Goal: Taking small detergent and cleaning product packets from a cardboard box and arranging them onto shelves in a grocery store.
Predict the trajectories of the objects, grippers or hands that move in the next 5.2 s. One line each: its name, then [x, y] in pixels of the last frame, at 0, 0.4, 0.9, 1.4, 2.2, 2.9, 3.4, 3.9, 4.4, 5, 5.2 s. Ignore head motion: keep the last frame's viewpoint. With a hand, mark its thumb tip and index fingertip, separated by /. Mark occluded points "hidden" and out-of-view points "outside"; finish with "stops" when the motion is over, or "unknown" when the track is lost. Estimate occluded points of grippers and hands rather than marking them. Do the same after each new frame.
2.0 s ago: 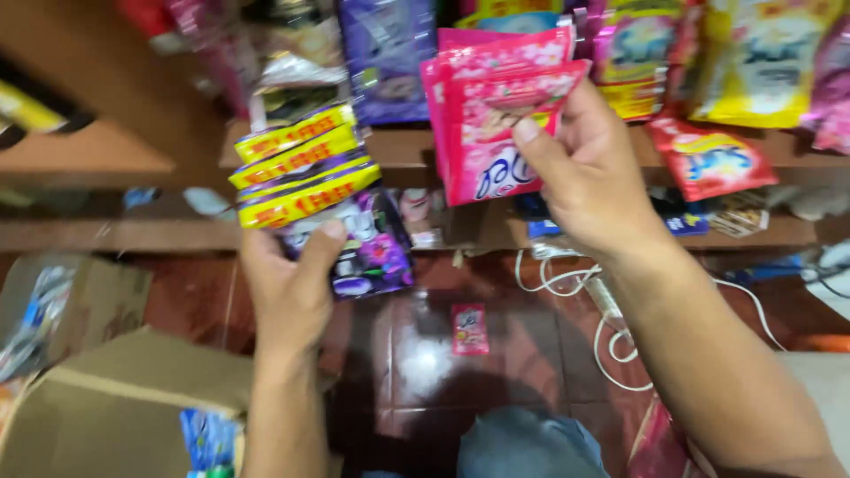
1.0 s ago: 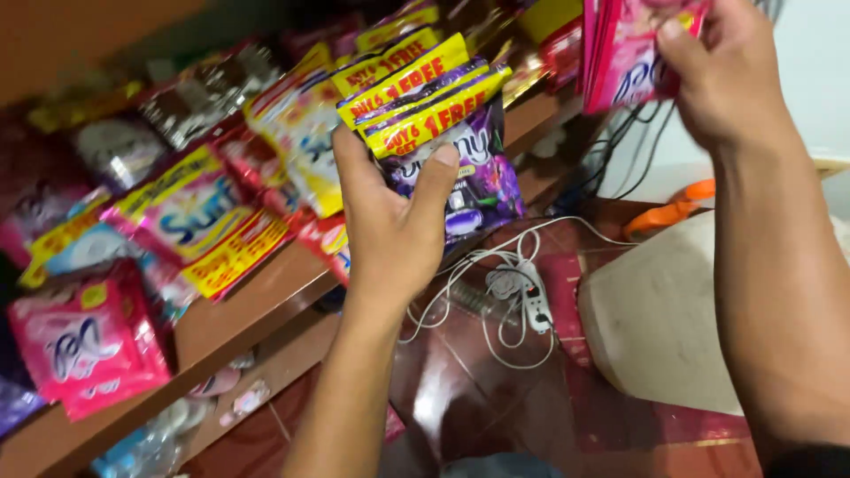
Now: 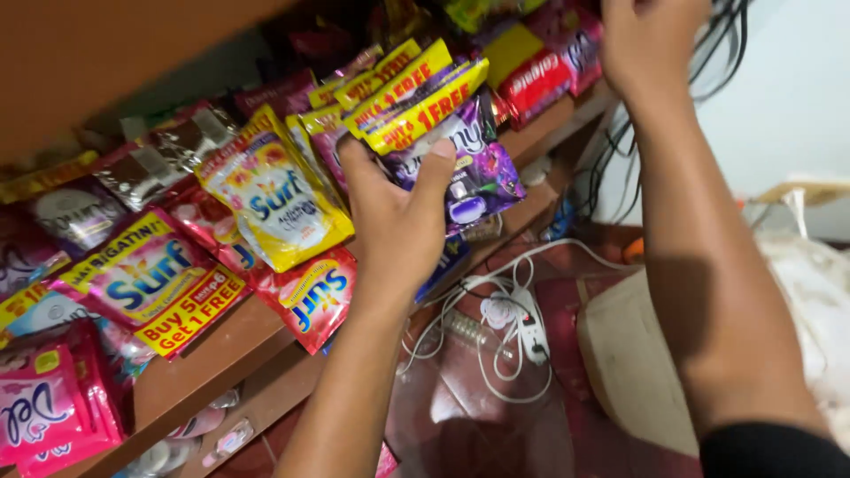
bunch of purple Downy sachets: [436, 135] [480, 64] [585, 9] hidden hidden hidden hidden hidden hidden hidden hidden
left hand: [448, 141]/[396, 116] [484, 91]/[437, 68] [506, 178]/[470, 138] [522, 215]/[491, 174] [322, 339]/[293, 300] outside outside outside outside outside outside
right hand: outside [507, 108]/[529, 50] outside unknown

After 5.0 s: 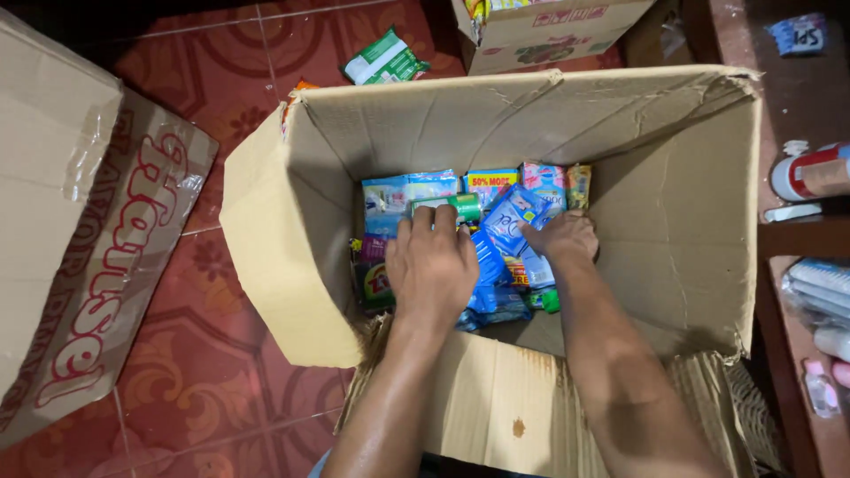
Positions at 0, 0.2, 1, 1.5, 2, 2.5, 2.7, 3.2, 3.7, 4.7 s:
bunch of blue Del sachets: [515, 220] [517, 220] [513, 219] [503, 203] [547, 235] stops
blue, red and yellow sachet strip: [485, 266] [485, 266] [485, 266] [485, 266] [485, 266] [485, 266] [485, 266] [482, 274] [481, 216] [454, 261]
left hand: [464, 231]/[450, 216] [467, 233]/[454, 220] [504, 228]/[492, 217] [442, 252]/[429, 234] [406, 221]/[399, 211] [412, 217]/[406, 210] [419, 225]/[411, 212] [418, 235]/[412, 219] [449, 238]/[429, 187] [438, 243]/[427, 236]
right hand: [516, 225]/[572, 218] [511, 226]/[555, 239] [526, 246]/[536, 231] [480, 213]/[525, 194] [429, 242]/[428, 223] [426, 257]/[421, 257] [436, 232]/[437, 231] [479, 250]/[473, 242] [486, 215]/[470, 203] [471, 267]/[463, 235]

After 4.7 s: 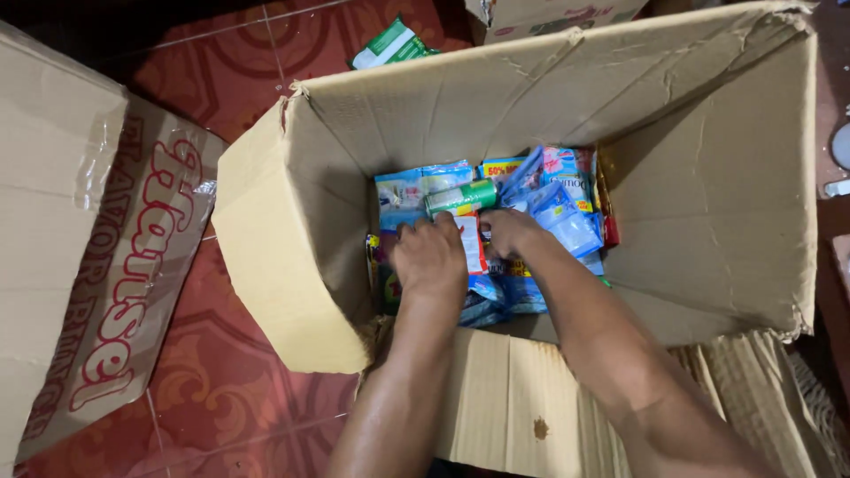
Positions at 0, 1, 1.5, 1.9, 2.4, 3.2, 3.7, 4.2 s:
bunch of purple Downy sachets: hidden [517, 241] [464, 157] [505, 218] [496, 254] [543, 170] [542, 216] [530, 241]
blue, red and yellow sachet strip: [470, 252] [426, 258] stops
open plain cardboard box: [525, 226] [525, 226] [525, 226] [582, 241] [605, 248] [597, 236] [544, 255] [544, 255]
left hand: [453, 234]/[442, 227] [532, 266]/[493, 199] [483, 175]/[462, 153] [511, 201]/[506, 193] [513, 239]/[488, 230] [564, 184]/[533, 146] [536, 232]/[536, 180] [547, 264]/[530, 202]
right hand: [490, 258]/[480, 225] [512, 224]/[498, 214] [525, 367]/[528, 309] [550, 403]/[529, 355] [553, 405]/[528, 365] [550, 404]/[527, 369] [545, 234]/[546, 209] [570, 212]/[534, 210]

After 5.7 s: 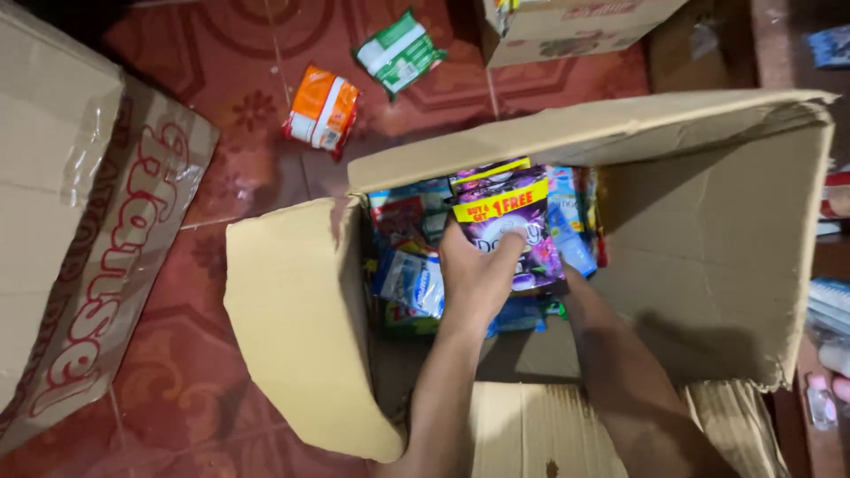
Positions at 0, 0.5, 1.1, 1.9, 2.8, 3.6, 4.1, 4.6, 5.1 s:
bunch of purple Downy sachets: [507, 232] [514, 268] [513, 271] outside hidden outside outside hidden hidden
bunch of pink and yellow Surf sachets: hidden hidden [587, 251] outside outside outside outside outside outside
left hand: [519, 230]/[503, 205] [522, 244]/[506, 221] [490, 251]/[490, 225] outside outside outside outside outside outside
right hand: [498, 255]/[492, 230] [505, 261]/[502, 232] [577, 252]/[597, 220] outside outside outside outside outside outside

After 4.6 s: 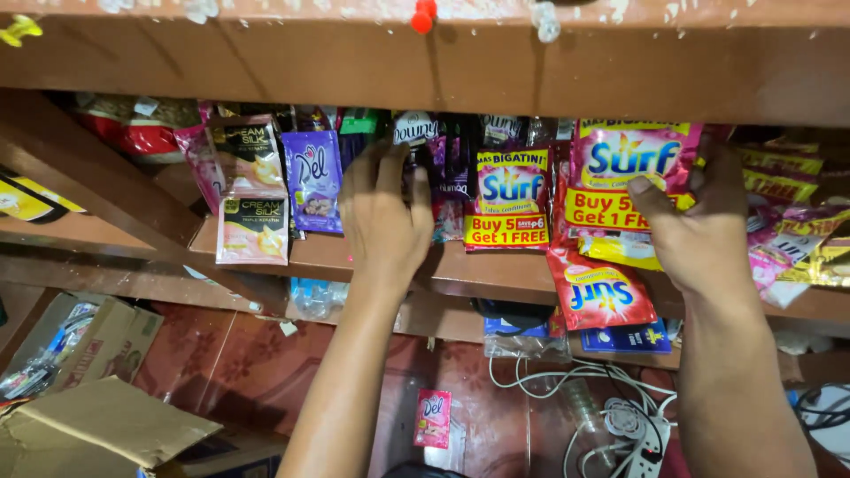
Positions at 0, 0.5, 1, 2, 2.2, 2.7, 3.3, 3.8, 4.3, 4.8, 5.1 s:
bunch of pink and yellow Surf sachets: [632, 175] [588, 156] [609, 130] hidden hidden hidden hidden hidden hidden hidden hidden
left hand: [415, 171]/[401, 143] [402, 281]/[386, 261] [398, 330]/[386, 310] [314, 387]/[298, 369] [180, 465]/[155, 448] outside outside outside outside outside outside
right hand: [636, 177]/[675, 136] [624, 139]/[644, 101] [608, 130]/[638, 93] [470, 284]/[473, 265] [329, 319]/[329, 301] outside outside outside outside outside outside

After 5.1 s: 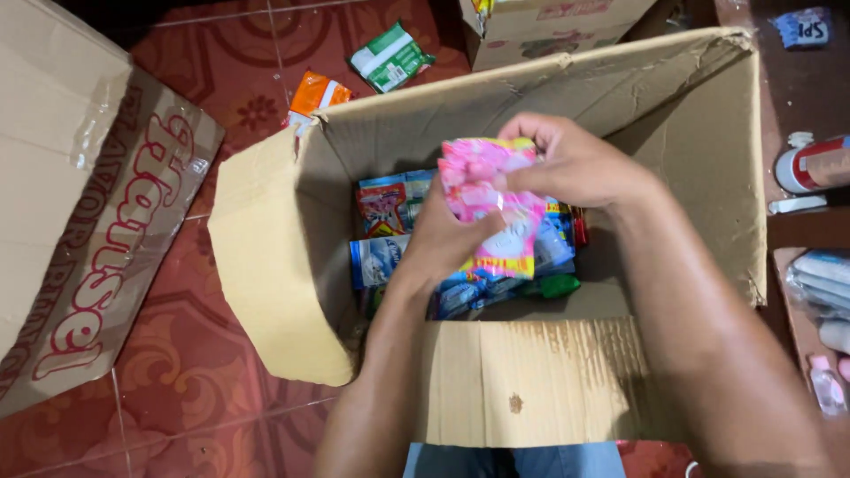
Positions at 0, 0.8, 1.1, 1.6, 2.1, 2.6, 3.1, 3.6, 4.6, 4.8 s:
bunch of pink Downy sachets: [491, 206] [450, 175] [451, 175] [451, 170] [462, 171] [464, 181] [456, 180] [459, 185] [455, 171] [464, 180]
bunch of light blue floral Downy sachets: [547, 177] [547, 177] [547, 177] [547, 177] [533, 183] [515, 187] [507, 180] [502, 187] [514, 201] [543, 204]
bunch of blue Del sachets: [554, 242] [535, 225] [509, 154] [509, 154] hidden hidden hidden hidden hidden hidden
left hand: [510, 217]/[478, 166] [463, 197]/[441, 175] [468, 197]/[438, 182] [467, 195]/[435, 179] [476, 196]/[448, 179] [478, 205]/[448, 183] [471, 204]/[437, 180] [477, 207]/[444, 187] [467, 196]/[434, 168] [468, 212]/[439, 169]
right hand: [496, 193]/[495, 175] [537, 218]/[554, 206] [503, 255]/[499, 250] [548, 197]/[564, 200] [515, 203]/[544, 196] [495, 215]/[505, 200] [512, 192]/[514, 189] [478, 197]/[493, 202] [507, 218]/[514, 193] [545, 230]/[553, 202]

